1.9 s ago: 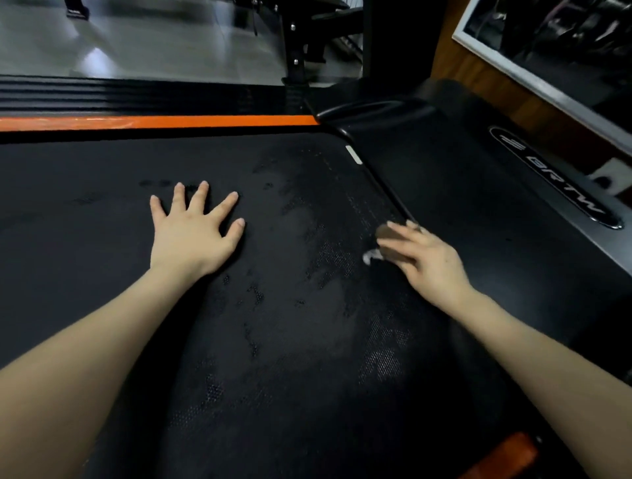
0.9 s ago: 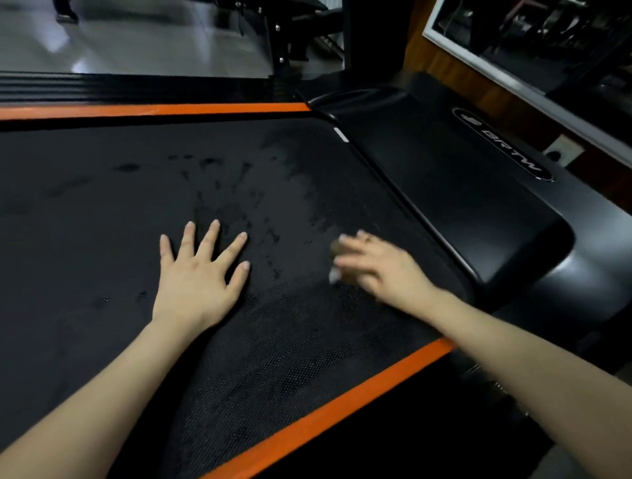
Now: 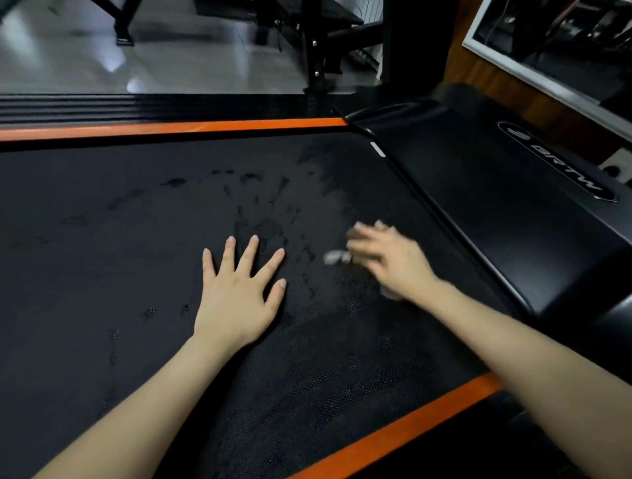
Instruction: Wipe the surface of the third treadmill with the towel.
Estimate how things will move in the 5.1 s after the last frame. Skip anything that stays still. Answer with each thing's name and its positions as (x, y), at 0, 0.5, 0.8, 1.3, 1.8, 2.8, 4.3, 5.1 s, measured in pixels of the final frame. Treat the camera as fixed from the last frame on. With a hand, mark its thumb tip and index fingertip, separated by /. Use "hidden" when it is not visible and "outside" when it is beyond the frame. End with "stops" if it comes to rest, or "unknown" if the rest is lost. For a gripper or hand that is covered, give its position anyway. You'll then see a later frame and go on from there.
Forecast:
brown towel with a white loop: (370, 255) (350, 235) (317, 283) (307, 262) (297, 241) (279, 176) (280, 204) (261, 314)
left hand: (284, 278)/(280, 245) (269, 269)/(265, 235) (236, 224)/(230, 201) (236, 224)/(231, 197) (235, 225)/(230, 197) (216, 194)/(210, 173) (216, 195)/(210, 173) (164, 314)/(168, 276)
right hand: (358, 258)/(347, 242) (335, 229)/(328, 215) (304, 297)/(284, 282) (301, 275)/(278, 262) (290, 248)/(269, 235) (267, 177)/(255, 168) (280, 213)/(260, 203) (270, 346)/(237, 323)

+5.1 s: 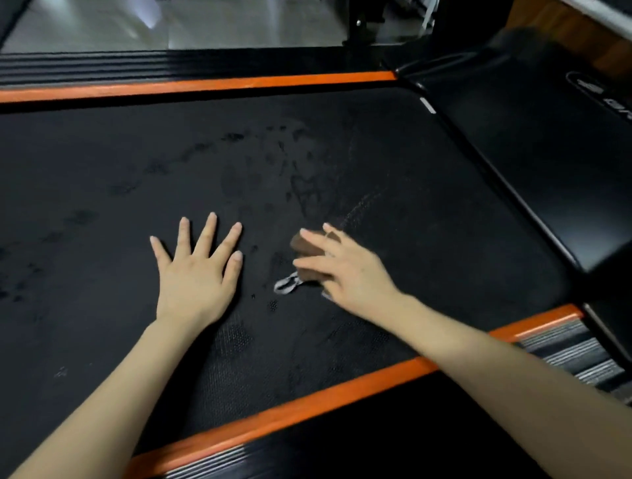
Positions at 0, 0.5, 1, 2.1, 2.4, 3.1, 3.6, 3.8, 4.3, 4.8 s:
brown towel with a white loop: (318, 259) (327, 283) (323, 323) (319, 197) (306, 199) (299, 195) (305, 182) (295, 147) (289, 132) (260, 124)
left hand: (239, 253)/(236, 222) (235, 251)/(235, 220) (235, 250)/(235, 219) (226, 216)/(227, 187) (226, 215)/(227, 186) (225, 216)/(226, 187) (218, 210)/(219, 192) (201, 177)/(191, 161) (194, 171)/(185, 150) (192, 172)/(185, 149)
right hand: (326, 287)/(298, 265) (328, 296)/(306, 275) (328, 338)/(293, 323) (297, 210)/(297, 190) (281, 199)/(280, 189) (283, 200)/(274, 189) (289, 186)/(281, 173) (269, 145)/(270, 136) (266, 128)/(267, 122) (236, 124)/(233, 117)

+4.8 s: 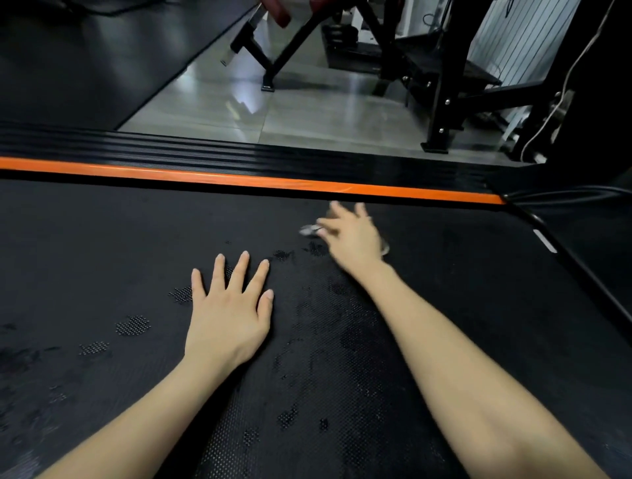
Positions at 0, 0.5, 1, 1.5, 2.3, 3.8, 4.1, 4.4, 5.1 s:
brown towel with a white loop: (346, 231) (347, 213) (345, 216) (315, 255) (358, 478) (389, 372) outside (326, 407) (264, 473)
left hand: (268, 290)/(264, 253) (269, 289)/(263, 251) (268, 290)/(264, 252) (269, 289)/(264, 254) (267, 290)/(264, 259) (208, 386)/(219, 336) (204, 389)/(217, 335) (197, 405)/(219, 336) (198, 400)/(218, 337)
right hand: (321, 228)/(318, 219) (319, 204)/(324, 196) (326, 222)/(324, 215) (291, 260)/(290, 247) outside (358, 382)/(355, 363) outside (293, 405)/(299, 337) outside

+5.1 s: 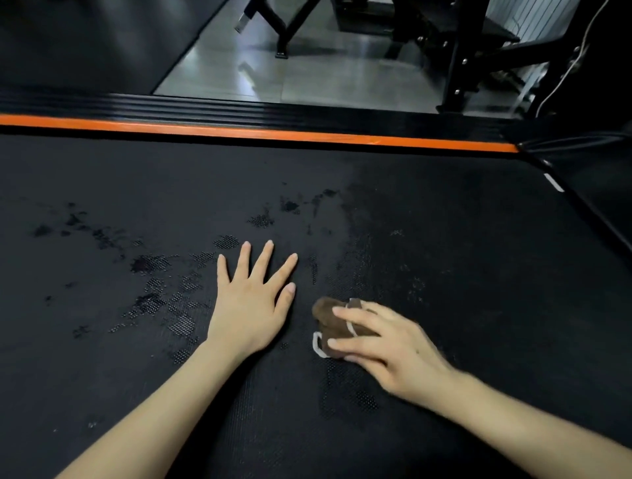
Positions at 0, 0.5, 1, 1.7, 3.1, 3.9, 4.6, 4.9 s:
brown towel with a white loop: (344, 326) (337, 190) (338, 208) (354, 181) (358, 232) (363, 164) (313, 162) (325, 162)
left hand: (291, 283)/(294, 249) (278, 239)/(274, 212) (276, 237)/(273, 207) (278, 234)/(258, 207) (276, 234)/(257, 205) (278, 234)/(259, 210) (276, 241)/(256, 223) (276, 240)/(257, 222)
right hand: (344, 354)/(330, 344) (319, 203)/(321, 192) (331, 218)/(327, 215) (338, 156)/(348, 137) (334, 242)/(336, 211) (349, 165)/(346, 156) (290, 163)/(285, 157) (318, 162)/(308, 156)

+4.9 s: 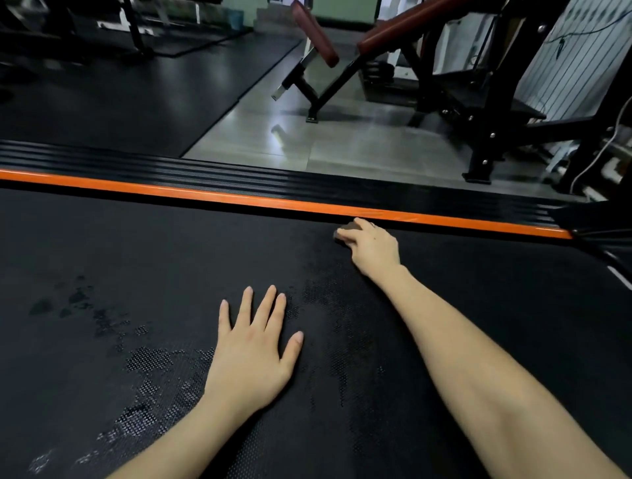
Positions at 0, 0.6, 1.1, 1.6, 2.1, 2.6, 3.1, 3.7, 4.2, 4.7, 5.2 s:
brown towel with a white loop: (355, 237) (370, 341) (430, 442) outside outside outside (374, 387) outside (273, 401) (277, 358) (264, 337)
left hand: (298, 334)/(278, 306) (295, 353)/(282, 311) (258, 425)/(259, 370) (253, 431)/(257, 375) (254, 429)/(257, 375) (247, 429)/(257, 375) (206, 362)/(209, 321) (221, 315)/(223, 280) (219, 318)/(223, 286) (219, 318)/(222, 288) (218, 319)/(222, 291)
right hand: (349, 238)/(337, 229) (351, 354)/(344, 336) (411, 462)/(395, 430) outside outside outside (345, 369)/(347, 353) outside/(237, 468) (238, 429)/(226, 398) (250, 382)/(235, 360) (240, 358)/(227, 339)

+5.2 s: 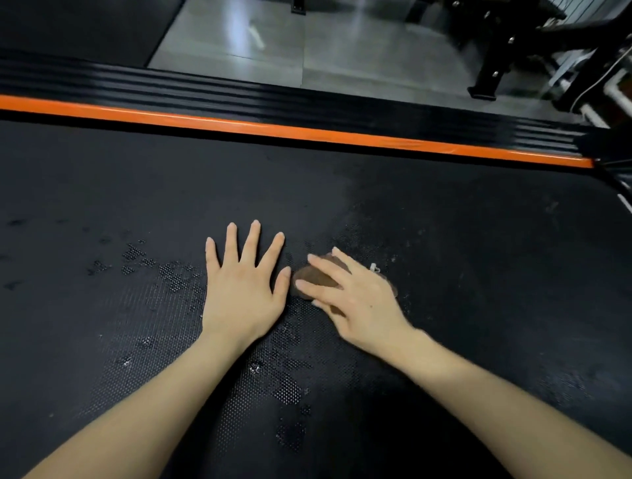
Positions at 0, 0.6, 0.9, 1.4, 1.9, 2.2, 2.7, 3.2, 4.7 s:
brown towel with a white loop: (336, 281) (383, 198) (324, 211) (308, 173) (342, 169) (364, 178) (396, 276) (529, 458) (332, 474)
left hand: (285, 267)/(276, 236) (286, 266)/(276, 238) (286, 265)/(276, 238) (287, 265)/(277, 235) (287, 265)/(276, 237) (286, 264)/(277, 232) (283, 261)/(276, 227) (244, 393)/(249, 341) (204, 336)/(207, 291)
right hand: (316, 301)/(299, 285) (366, 200)/(356, 185) (292, 218)/(283, 207) (280, 167)/(276, 157) (317, 162)/(316, 157) (351, 180)/(344, 168) (382, 295)/(371, 275) (503, 458)/(489, 424) outside/(268, 475)

